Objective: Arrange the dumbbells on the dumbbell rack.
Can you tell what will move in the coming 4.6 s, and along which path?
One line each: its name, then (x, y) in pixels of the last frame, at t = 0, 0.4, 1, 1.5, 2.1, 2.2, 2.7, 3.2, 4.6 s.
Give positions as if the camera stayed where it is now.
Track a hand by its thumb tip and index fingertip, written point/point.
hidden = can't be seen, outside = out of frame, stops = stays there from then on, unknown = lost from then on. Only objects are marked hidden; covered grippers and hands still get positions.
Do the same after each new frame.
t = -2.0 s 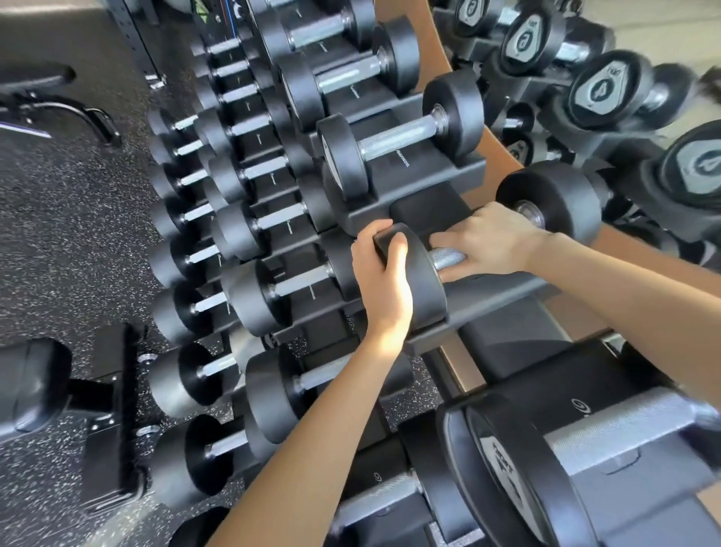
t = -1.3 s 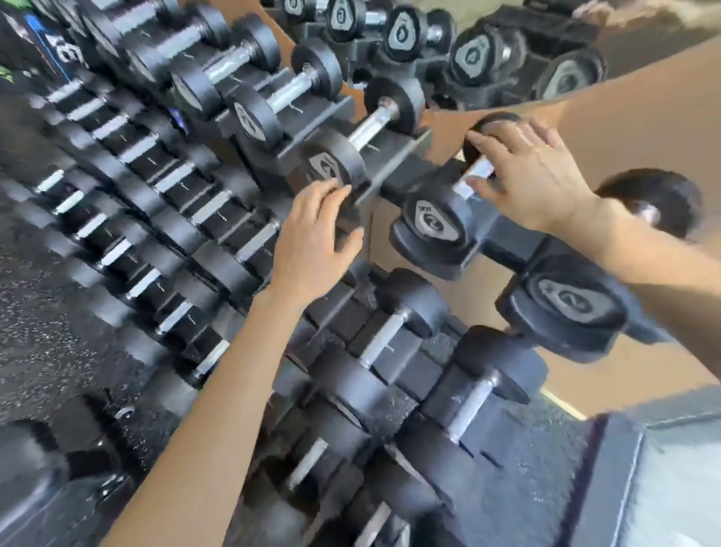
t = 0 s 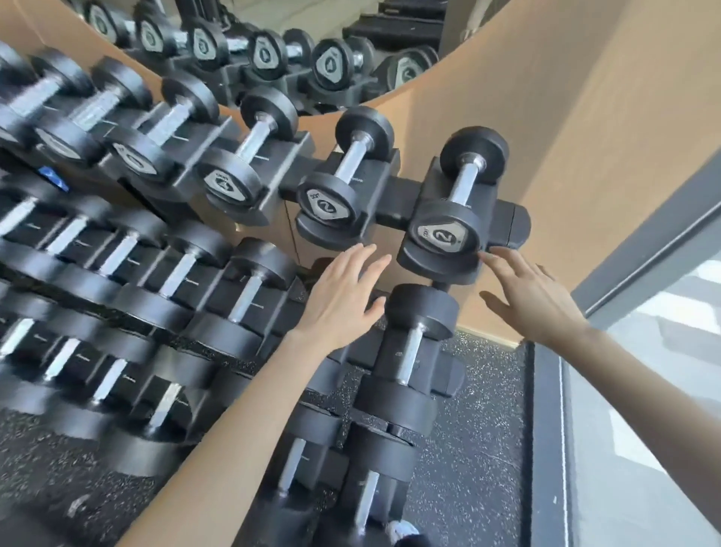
left hand: (378, 297)/(381, 257) (401, 252)/(404, 205) (425, 238)/(425, 216) (449, 236)/(447, 209) (427, 231)/(426, 207) (426, 233)/(424, 210) (341, 223)/(348, 199) (311, 218)/(306, 192) (198, 274)/(205, 247)
right hand: (483, 295)/(483, 253) (479, 257)/(480, 222) (477, 230)/(480, 216) (475, 243)/(477, 210) (471, 248)/(475, 226) (471, 249)/(473, 227) (421, 232)/(417, 215) (335, 198)/(344, 177) (276, 275)/(283, 240)

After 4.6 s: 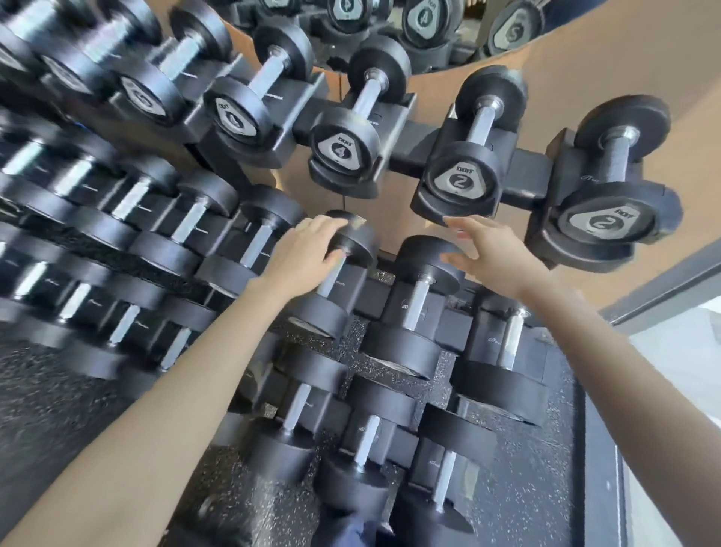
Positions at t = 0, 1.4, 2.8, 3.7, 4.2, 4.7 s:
left hand: (337, 249)/(342, 220) (327, 158)/(319, 125) (181, 163)/(182, 123) (208, 99)/(232, 69) (206, 111)/(224, 64) (192, 110)/(201, 65)
right hand: (442, 255)/(444, 215) (355, 155)/(365, 126) (237, 168)/(244, 123) (254, 120)/(263, 97) (250, 117)/(257, 91) (246, 118)/(258, 97)

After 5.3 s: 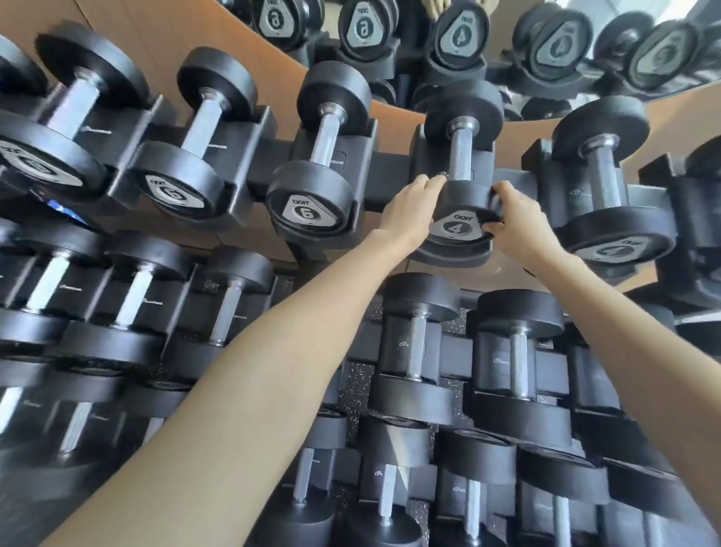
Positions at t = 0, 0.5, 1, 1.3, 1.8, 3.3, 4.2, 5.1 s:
black dumbbell marked 6: (324, 144) (324, 144) (312, 141) (299, 143) (284, 149) (315, 144) (325, 147) (325, 147)
black dumbbell marked 6: (199, 132) (199, 132) (199, 132) (199, 132) (199, 132) (199, 132) (206, 131) (215, 132)
left hand: (415, 213)/(439, 172) (280, 223)/(280, 170) (268, 230)/(273, 176) (270, 237)/(270, 178) (187, 292)/(181, 245) (274, 201)/(307, 153) (146, 199)/(134, 138) (157, 194)/(161, 139)
right hand: (486, 225)/(490, 194) (377, 224)/(381, 175) (327, 231)/(336, 180) (324, 239)/(336, 183) (287, 277)/(285, 222) (326, 210)/(330, 165) (191, 194)/(192, 149) (180, 189)/(186, 146)

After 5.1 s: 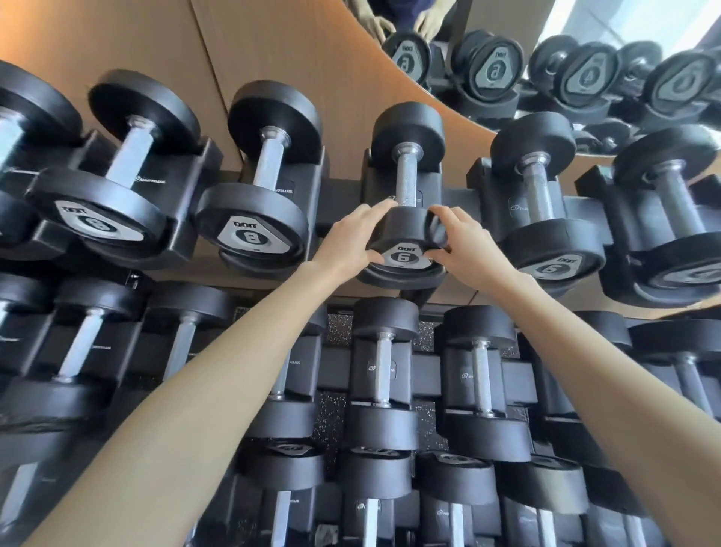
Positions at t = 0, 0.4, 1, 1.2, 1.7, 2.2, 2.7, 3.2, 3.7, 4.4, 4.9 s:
left hand: (383, 259)/(393, 202) (331, 287)/(342, 242) (203, 236)/(188, 177) (218, 238)/(209, 178) (227, 230)/(220, 183) (225, 233)/(218, 190) (227, 232)/(222, 186) (141, 284)/(134, 232) (30, 307)/(16, 252) (63, 230)/(44, 161) outside
right hand: (426, 254)/(427, 209) (409, 271)/(425, 209) (296, 256)/(303, 196) (276, 241)/(278, 179) (288, 238)/(283, 199) (287, 229)/(276, 191) (292, 237)/(281, 188) (231, 284)/(232, 222) (149, 294)/(140, 231) (114, 218)/(98, 153) (21, 224)/(4, 157)

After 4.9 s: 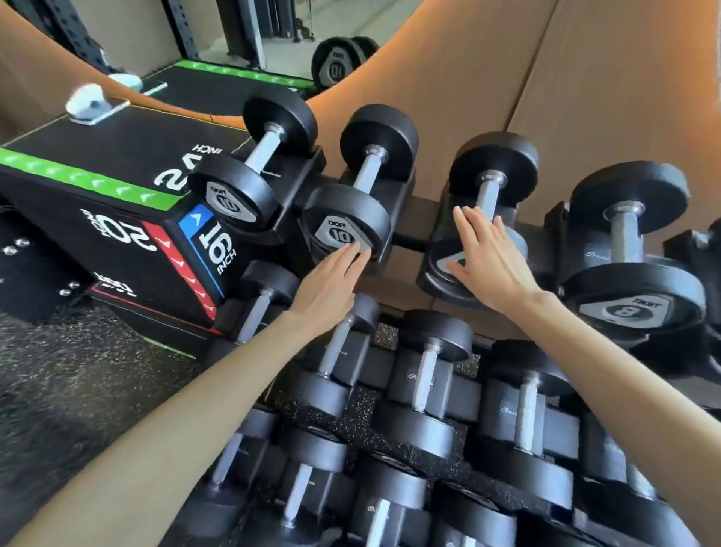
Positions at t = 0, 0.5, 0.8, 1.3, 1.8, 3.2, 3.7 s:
black dumbbell marked 10: (259, 156) (259, 156) (259, 156) (259, 156) (259, 156) (235, 143) (213, 145)
left hand: (344, 295)/(361, 250) (315, 231)/(328, 172) (315, 228)/(333, 171) (313, 226)/(329, 172) (250, 249)/(252, 209) (209, 191)/(213, 154) (217, 202)/(215, 156)
right hand: (449, 262)/(460, 207) (361, 237)/(376, 187) (358, 236)/(378, 210) (351, 234)/(374, 210) (310, 239)/(328, 188) (245, 210)/(259, 182) (271, 232)/(288, 189)

